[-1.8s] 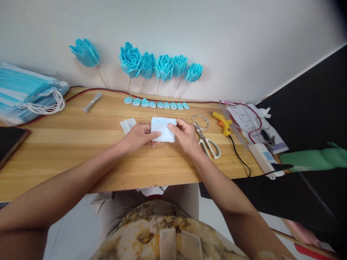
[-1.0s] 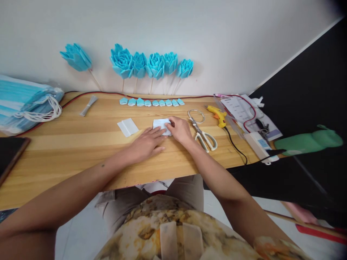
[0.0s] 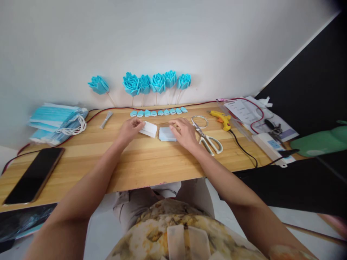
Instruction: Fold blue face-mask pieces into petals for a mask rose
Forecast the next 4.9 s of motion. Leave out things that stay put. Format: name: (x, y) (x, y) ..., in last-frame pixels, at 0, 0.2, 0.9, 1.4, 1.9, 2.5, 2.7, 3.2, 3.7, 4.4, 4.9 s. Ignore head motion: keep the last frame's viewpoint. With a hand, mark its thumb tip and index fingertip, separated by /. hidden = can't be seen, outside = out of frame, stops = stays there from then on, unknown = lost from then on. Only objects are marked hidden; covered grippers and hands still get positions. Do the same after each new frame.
single blue and white mask piece: (149, 129) (154, 129) (150, 123) (153, 124) (155, 126) (156, 129) (156, 129) (155, 129) (159, 129) stops
left hand: (145, 123)/(141, 127) (150, 122)/(146, 127) (152, 124)/(151, 129) (155, 126)/(155, 131) (157, 128)/(159, 133) (163, 135)/(162, 128) (162, 133)/(161, 127) (160, 131)/(160, 127) (159, 131)/(156, 119) (158, 128)/(161, 132) (159, 128)/(161, 134)
right hand: (170, 127)/(168, 124) (161, 127)/(157, 126) (169, 122)/(164, 118) (164, 128)/(161, 127) (164, 129)/(165, 129) (164, 131)/(165, 132) (164, 131)/(165, 131) (163, 131)/(163, 128) (163, 135)/(160, 120) stops

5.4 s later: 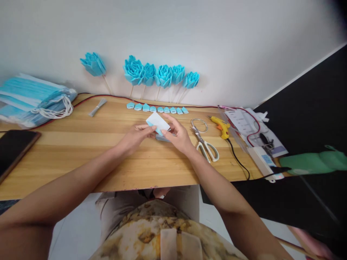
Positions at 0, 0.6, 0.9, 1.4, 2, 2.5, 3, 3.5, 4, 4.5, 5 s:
right hand: (162, 131)/(162, 115) (162, 134)/(155, 134) (160, 134)/(158, 135) (161, 132)/(160, 133) (163, 129)/(165, 125) (160, 131)/(158, 124) (159, 134)/(158, 127) (159, 134)/(159, 126) (163, 131)/(163, 119) (161, 133)/(161, 127) (161, 132)/(161, 132)

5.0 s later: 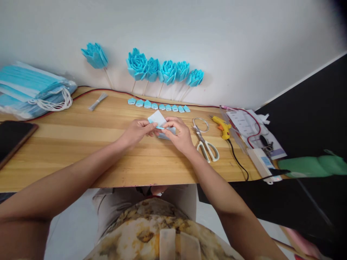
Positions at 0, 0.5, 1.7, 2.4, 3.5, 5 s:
left hand: (161, 123)/(159, 131) (160, 123)/(156, 129) (161, 128)/(161, 123) (158, 126)/(157, 111) (159, 122)/(154, 130) (157, 121)/(153, 126)
right hand: (162, 129)/(162, 129) (161, 131)/(161, 132) (163, 129)/(164, 131) (161, 132)/(160, 118) (160, 132)/(160, 126) (160, 129)/(160, 130)

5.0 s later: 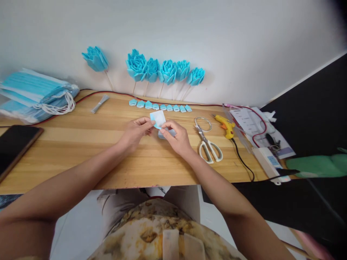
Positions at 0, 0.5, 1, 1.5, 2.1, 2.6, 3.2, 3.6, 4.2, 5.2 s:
single blue and white mask piece: (158, 119) (159, 119) (161, 121) (163, 124) (164, 131) (160, 132) (158, 133) (158, 131) (161, 131) (165, 127)
left hand: (158, 122)/(154, 127) (158, 124)/(154, 128) (160, 124)/(157, 129) (162, 126)/(159, 131) (163, 130)/(158, 139) (160, 128)/(156, 135) (163, 126)/(157, 134) (160, 126)/(152, 135) (161, 127)/(154, 135) (163, 129)/(159, 134)
right hand: (161, 130)/(161, 131) (163, 127)/(166, 125) (163, 128)/(161, 117) (162, 129)/(163, 122) (165, 127)/(165, 126) (165, 130)/(162, 130) (166, 131)/(160, 131) (163, 127)/(164, 133) (159, 132)/(162, 137) (165, 127)/(169, 134)

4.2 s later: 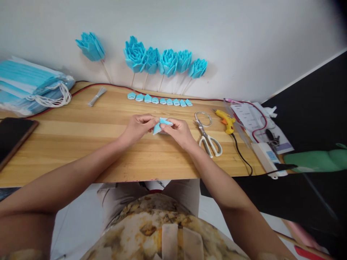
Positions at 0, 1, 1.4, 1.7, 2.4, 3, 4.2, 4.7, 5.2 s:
single blue and white mask piece: (160, 125) (164, 121) (166, 125) (165, 124) (165, 123) (175, 108) (174, 125) (174, 120) (174, 120)
left hand: (161, 120)/(154, 129) (163, 123)/(158, 128) (165, 127)/(157, 134) (164, 126)/(158, 132) (167, 125)/(160, 129) (177, 110)/(167, 117) (176, 126)/(168, 128) stops
right hand: (159, 126)/(162, 131) (165, 121)/(169, 128) (161, 123)/(165, 127) (171, 114)/(170, 124) (165, 123)/(170, 129) (190, 104)/(184, 92) (177, 115)/(172, 108) (175, 116)/(178, 124) (175, 119)/(177, 124)

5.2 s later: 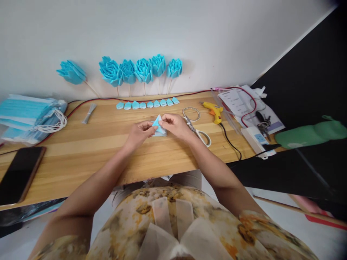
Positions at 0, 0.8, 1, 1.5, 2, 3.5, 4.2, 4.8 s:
single blue and white mask piece: (159, 124) (158, 121) (158, 120) (158, 121) (158, 121) (153, 119) (154, 121) (155, 126)
left hand: (160, 127)/(155, 131) (150, 117)/(149, 128) (150, 117)/(151, 125) (152, 121)/(150, 127) (155, 123)/(152, 130) (156, 123)/(151, 130) (157, 124)/(153, 129) (159, 128)/(153, 132)
right hand: (159, 123)/(163, 126) (159, 121)/(166, 125) (160, 121)/(167, 124) (159, 122)/(166, 125) (159, 121)/(166, 125) (156, 124)/(158, 124) stops

